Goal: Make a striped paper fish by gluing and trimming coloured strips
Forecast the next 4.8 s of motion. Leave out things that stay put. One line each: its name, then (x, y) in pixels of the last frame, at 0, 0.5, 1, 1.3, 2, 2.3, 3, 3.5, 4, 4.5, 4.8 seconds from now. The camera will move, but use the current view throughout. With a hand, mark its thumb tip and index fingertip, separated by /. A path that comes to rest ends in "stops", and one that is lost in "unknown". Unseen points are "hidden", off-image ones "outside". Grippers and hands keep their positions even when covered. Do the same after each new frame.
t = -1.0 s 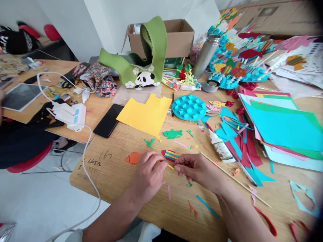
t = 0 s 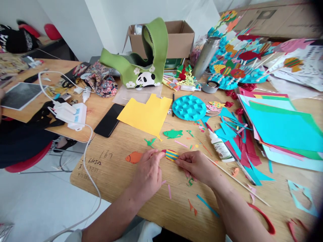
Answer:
thin yellow paper strip: (170, 159) (170, 158) (175, 151) (173, 153) (171, 159) stops
left hand: (154, 165)/(167, 153) (155, 166)/(166, 153) (156, 166)/(168, 153) (156, 166)/(167, 153) (156, 166)/(167, 153) (156, 167)/(167, 153) (156, 167)/(167, 153) (162, 172)/(173, 162) stops
right hand: (173, 161)/(181, 169) (172, 161)/(181, 169) (179, 154)/(183, 161) (177, 157)/(183, 165) (173, 162)/(181, 169) stops

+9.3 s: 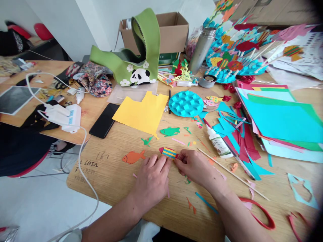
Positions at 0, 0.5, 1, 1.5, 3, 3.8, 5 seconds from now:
red paper fish with blue and yellow stripes: (169, 153) (169, 153) (170, 152) (169, 157) (169, 150) (173, 152) (173, 146)
left hand: (164, 172)/(171, 158) (165, 173)/(172, 159) (162, 171)/(173, 160) (154, 159)/(161, 150) (172, 146)/(166, 134) (179, 158)/(174, 141) (173, 149)/(169, 139)
right hand: (177, 160)/(179, 166) (178, 160)/(179, 166) (176, 157)/(180, 164) (181, 150)/(182, 156) (181, 148)/(179, 151) (178, 152)/(178, 140) unknown

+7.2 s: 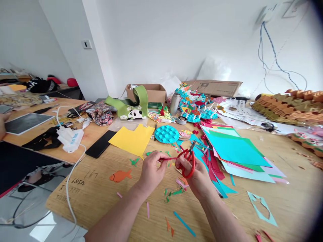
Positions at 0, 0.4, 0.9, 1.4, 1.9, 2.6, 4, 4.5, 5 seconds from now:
red paper fish with blue and yellow stripes: (169, 159) (159, 153) (158, 152) stops
red-handled scissors: (187, 161) (175, 167) (174, 169) (173, 169) (172, 168) stops
left hand: (167, 160)/(168, 159) (163, 154)/(158, 151) (162, 154)/(157, 151) (161, 155)/(158, 151) stops
right hand: (180, 157)/(180, 160) (168, 166)/(173, 167) (167, 169)/(171, 170) (169, 168)/(172, 172) (169, 168)/(172, 172) (170, 168)/(172, 172) (173, 166)/(174, 164) stops

